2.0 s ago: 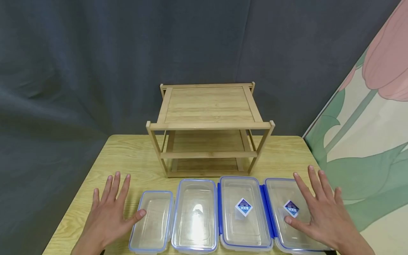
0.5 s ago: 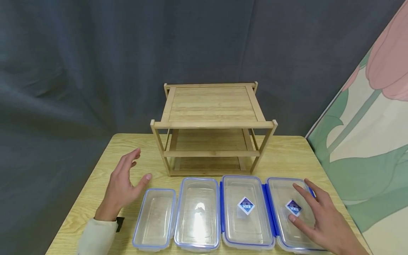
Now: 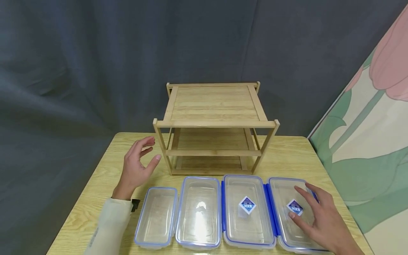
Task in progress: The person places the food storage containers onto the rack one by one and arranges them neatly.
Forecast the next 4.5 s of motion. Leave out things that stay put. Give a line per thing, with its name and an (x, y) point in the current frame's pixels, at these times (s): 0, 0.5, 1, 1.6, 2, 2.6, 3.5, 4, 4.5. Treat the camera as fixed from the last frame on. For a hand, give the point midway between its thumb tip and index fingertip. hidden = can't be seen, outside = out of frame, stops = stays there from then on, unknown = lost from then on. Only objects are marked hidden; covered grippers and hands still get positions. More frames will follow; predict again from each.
left hand: (161, 147) (165, 140) (169, 138) stops
right hand: (296, 201) (304, 200) (307, 203) (307, 202) (308, 200) (310, 198) (315, 197) (318, 197) (319, 196)

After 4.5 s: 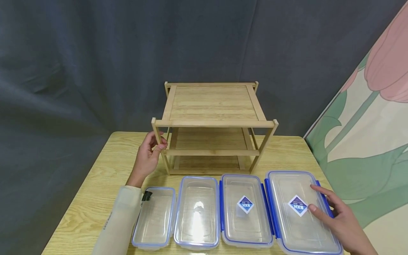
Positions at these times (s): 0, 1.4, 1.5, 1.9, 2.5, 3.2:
large clear container with blue clips and diamond label: (302, 211) (299, 202) (298, 200) (295, 197) (294, 194) (287, 189)
right hand: (315, 195) (316, 184) (316, 183) (314, 180) (314, 176) (307, 169)

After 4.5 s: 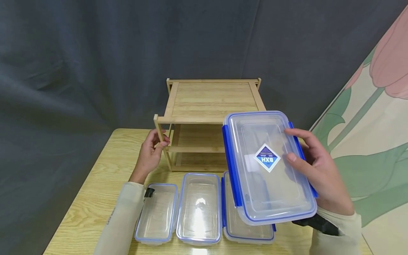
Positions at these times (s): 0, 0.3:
large clear container with blue clips and diamond label: (270, 166) (262, 155)
right hand: (293, 143) (284, 133)

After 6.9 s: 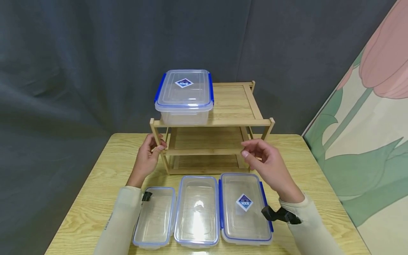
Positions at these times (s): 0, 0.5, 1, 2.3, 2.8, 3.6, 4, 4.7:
right hand: (247, 150) (254, 166) (258, 176) (261, 190) (260, 188) (263, 186) (265, 186) (267, 181)

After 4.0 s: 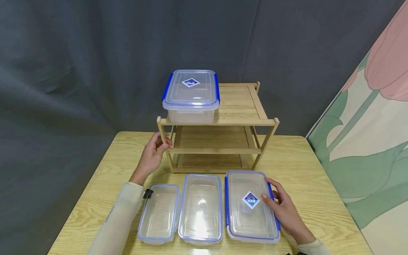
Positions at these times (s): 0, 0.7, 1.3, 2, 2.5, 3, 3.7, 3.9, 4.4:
large clear container with blue clips and diamond label: (252, 205) (254, 202) (256, 202) (258, 197) (261, 194) (263, 189) (270, 167) (270, 161) (271, 140)
right hand: (269, 186) (271, 181) (274, 179) (275, 172) (279, 167) (283, 161) (293, 140) (293, 134) (295, 116)

